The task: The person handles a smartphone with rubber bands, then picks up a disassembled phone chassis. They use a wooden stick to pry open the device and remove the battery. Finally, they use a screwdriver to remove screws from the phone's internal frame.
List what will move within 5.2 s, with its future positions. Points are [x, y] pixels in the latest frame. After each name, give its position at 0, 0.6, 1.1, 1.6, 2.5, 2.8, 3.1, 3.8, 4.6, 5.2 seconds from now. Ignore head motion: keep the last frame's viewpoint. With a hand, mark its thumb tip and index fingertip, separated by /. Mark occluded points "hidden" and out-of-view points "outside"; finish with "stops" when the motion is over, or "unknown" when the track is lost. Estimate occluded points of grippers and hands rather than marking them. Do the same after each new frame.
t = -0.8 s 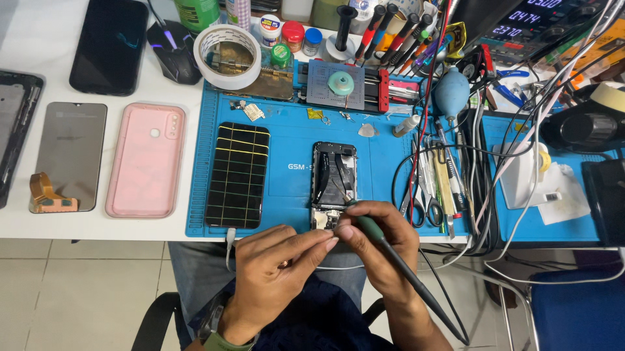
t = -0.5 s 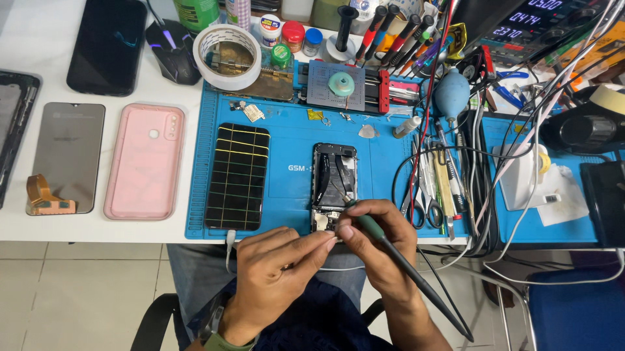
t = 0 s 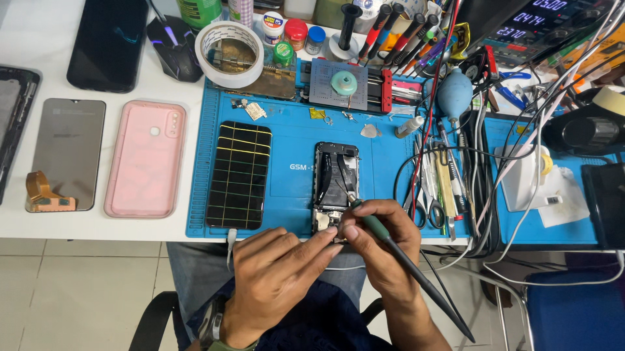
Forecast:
green and black soldering iron: [398, 254] [403, 226] [403, 160] [402, 161] [433, 156] [421, 152] [426, 146] [410, 149] [403, 150] [414, 215]
left hand: [339, 249]/[333, 238] [329, 236]/[327, 229] [308, 220]/[305, 209] [308, 220]/[305, 208] [306, 217]/[302, 205] [306, 216]/[302, 204] [306, 215]/[302, 204] [307, 217]/[302, 205] [306, 217]/[302, 206] [306, 223]/[303, 211]
right hand: [349, 236]/[358, 220] [373, 203]/[371, 179] [381, 150]/[385, 137] [379, 150]/[382, 135] [403, 142]/[402, 136] [388, 136]/[390, 131] [398, 135]/[394, 131] [377, 138]/[380, 128] [373, 139]/[374, 126] [384, 208]/[377, 188]

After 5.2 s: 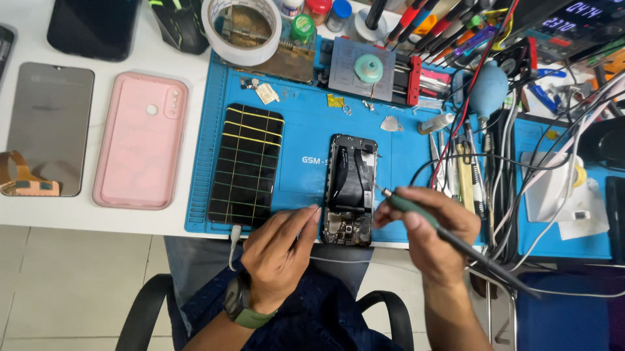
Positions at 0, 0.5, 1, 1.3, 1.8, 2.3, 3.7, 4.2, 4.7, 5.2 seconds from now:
green and black soldering iron: [442, 231] [395, 259] [392, 255] stops
right hand: [408, 220]/[401, 195] [362, 242]/[360, 227] [359, 240]/[357, 226] [359, 240]/[357, 227] [359, 242]/[356, 228] [359, 243]/[356, 229] [357, 241]/[354, 229] [358, 240]/[355, 228] stops

